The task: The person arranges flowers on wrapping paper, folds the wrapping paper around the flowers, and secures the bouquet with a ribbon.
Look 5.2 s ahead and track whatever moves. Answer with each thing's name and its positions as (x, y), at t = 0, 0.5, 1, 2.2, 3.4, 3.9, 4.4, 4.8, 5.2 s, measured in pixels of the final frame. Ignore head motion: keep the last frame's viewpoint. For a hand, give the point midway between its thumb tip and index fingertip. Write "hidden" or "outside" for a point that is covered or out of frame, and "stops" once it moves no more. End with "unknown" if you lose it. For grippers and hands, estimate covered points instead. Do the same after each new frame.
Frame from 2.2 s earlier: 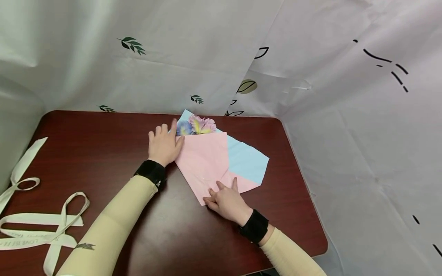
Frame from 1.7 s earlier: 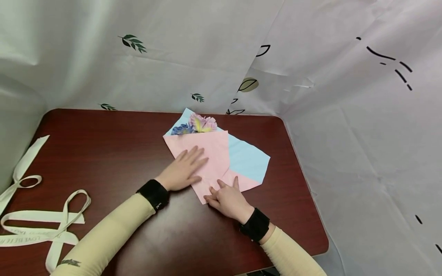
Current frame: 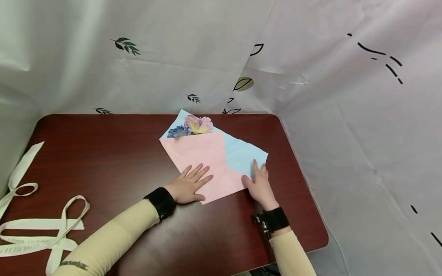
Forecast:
pink and blue wrapping paper: (207, 159) (208, 160) (208, 159) (205, 158) (195, 158) (195, 157) (194, 158) (191, 158) (190, 158)
left hand: (210, 189) (209, 189) (211, 169) (212, 162) unknown
right hand: (250, 168) (265, 178) (238, 181) (228, 173) (199, 190) (198, 191) (195, 192) (193, 194) unknown

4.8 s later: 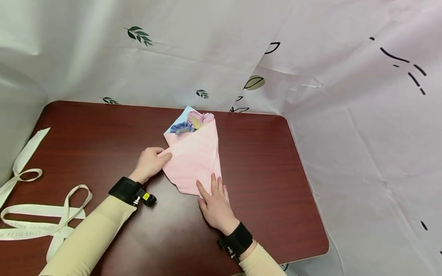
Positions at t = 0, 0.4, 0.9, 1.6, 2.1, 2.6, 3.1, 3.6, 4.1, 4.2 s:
bunch of pink and blue flowers: (193, 123) (193, 123) (193, 123) (193, 123) (190, 125) (198, 123) (205, 122) stops
left hand: (169, 157) (198, 149) (216, 159) (215, 157) (208, 177) (201, 180) (197, 193) (198, 208) stops

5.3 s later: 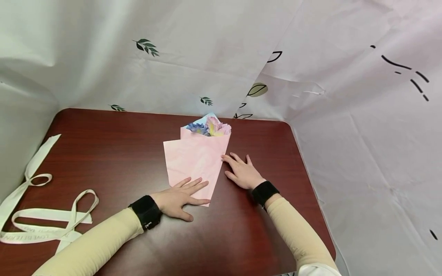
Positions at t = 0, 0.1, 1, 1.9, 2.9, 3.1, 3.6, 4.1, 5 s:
right hand: (224, 166) (223, 162) (225, 142) (210, 154) unknown

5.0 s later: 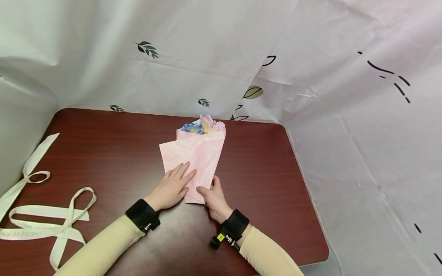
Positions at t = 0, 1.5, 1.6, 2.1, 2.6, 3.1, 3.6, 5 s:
pink and blue wrapping paper: (197, 159) (274, 156) stops
bunch of pink and blue flowers: (204, 126) (269, 129) stops
left hand: (192, 181) (183, 172) (183, 173) (181, 173) (176, 170) (119, 167) (74, 198) (79, 187)
right hand: (202, 182) (296, 176) (295, 178) (299, 176) (300, 173) (295, 162) (271, 157) (248, 167)

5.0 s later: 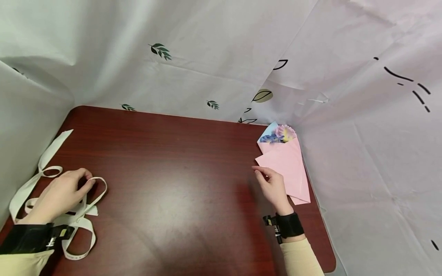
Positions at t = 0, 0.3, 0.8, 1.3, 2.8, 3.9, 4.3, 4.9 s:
cream ribbon: (61, 218) (50, 206) (92, 201) (137, 190) (198, 178) (187, 184) stops
left hand: (89, 183) (112, 179) (167, 176) (157, 161) (116, 173) (106, 179) (107, 179) (104, 162)
right hand: (255, 170) (222, 185) (166, 183) (178, 186) (300, 187) (269, 189) (268, 189) (308, 176)

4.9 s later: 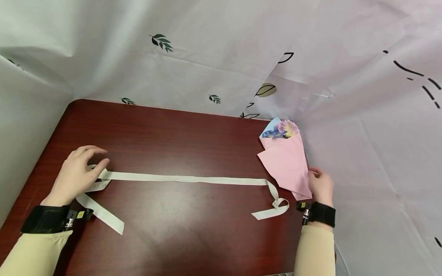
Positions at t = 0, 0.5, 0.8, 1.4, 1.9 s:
left hand: (104, 158) (110, 155) (113, 157) (115, 160) (121, 161)
right hand: (312, 172) (310, 179) (306, 183) (300, 181) (294, 183)

